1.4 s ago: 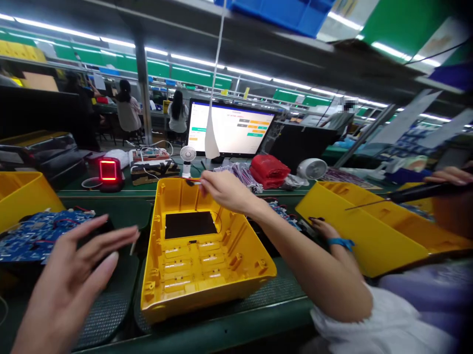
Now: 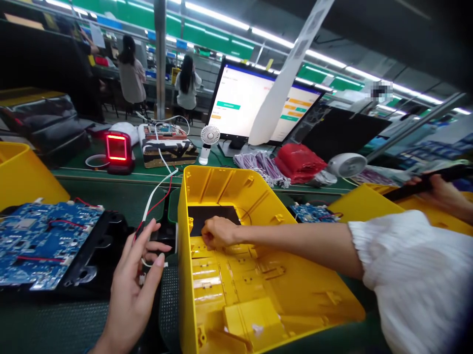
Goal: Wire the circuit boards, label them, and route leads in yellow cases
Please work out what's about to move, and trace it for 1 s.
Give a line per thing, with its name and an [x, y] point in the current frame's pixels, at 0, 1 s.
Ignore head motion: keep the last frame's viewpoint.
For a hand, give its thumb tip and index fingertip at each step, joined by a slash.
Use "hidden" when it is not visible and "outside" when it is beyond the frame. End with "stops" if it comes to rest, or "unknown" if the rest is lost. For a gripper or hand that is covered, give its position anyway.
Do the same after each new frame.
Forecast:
right hand: [212, 248]/[210, 246] [207, 240]/[213, 234]

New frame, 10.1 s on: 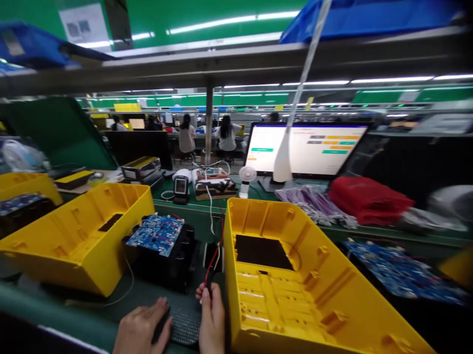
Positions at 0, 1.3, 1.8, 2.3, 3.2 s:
left hand: [163, 316]/[169, 305] [189, 289]/[195, 261] [190, 291]/[195, 267] stops
right hand: [204, 285]/[197, 286] [201, 295]/[199, 286] stops

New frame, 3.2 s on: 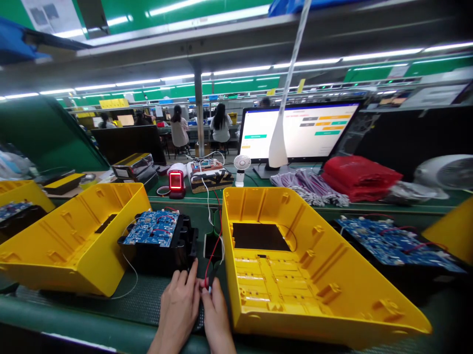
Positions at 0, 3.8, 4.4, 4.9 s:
red, black and white test cable: [212, 255] [211, 255] [239, 229] [251, 180]
left hand: [193, 283]/[196, 260] [181, 330]/[176, 296] [213, 347]/[226, 318] [272, 347]/[275, 329]
right hand: [204, 285]/[202, 276] [203, 285]/[199, 282] [246, 257]/[242, 256] [259, 188]/[258, 192]

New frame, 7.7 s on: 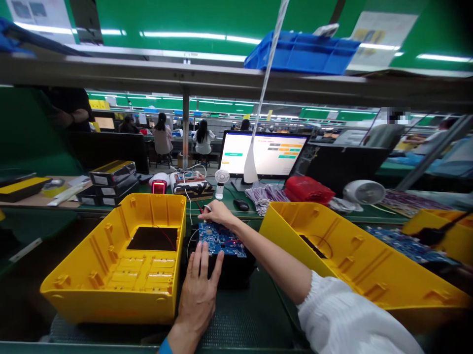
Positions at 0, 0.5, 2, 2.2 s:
left hand: [211, 277]/[222, 253] [213, 276]/[223, 253] [217, 283]/[223, 255] [232, 285]/[237, 253]
right hand: [198, 217]/[206, 219] [221, 201]/[222, 219] [229, 199]/[229, 189] [252, 152]/[260, 144]

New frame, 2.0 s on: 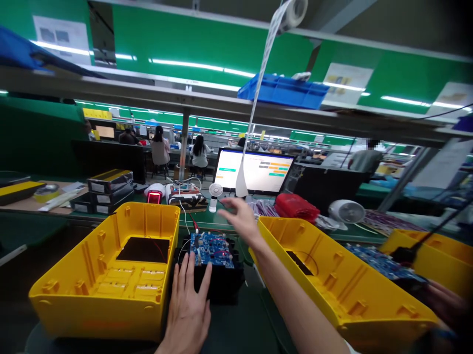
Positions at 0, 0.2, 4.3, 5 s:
left hand: [204, 294]/[212, 265] [218, 293]/[223, 260] unknown
right hand: [219, 210]/[220, 202] [242, 169]/[248, 163] [240, 225]/[239, 220] [224, 298]/[222, 302]

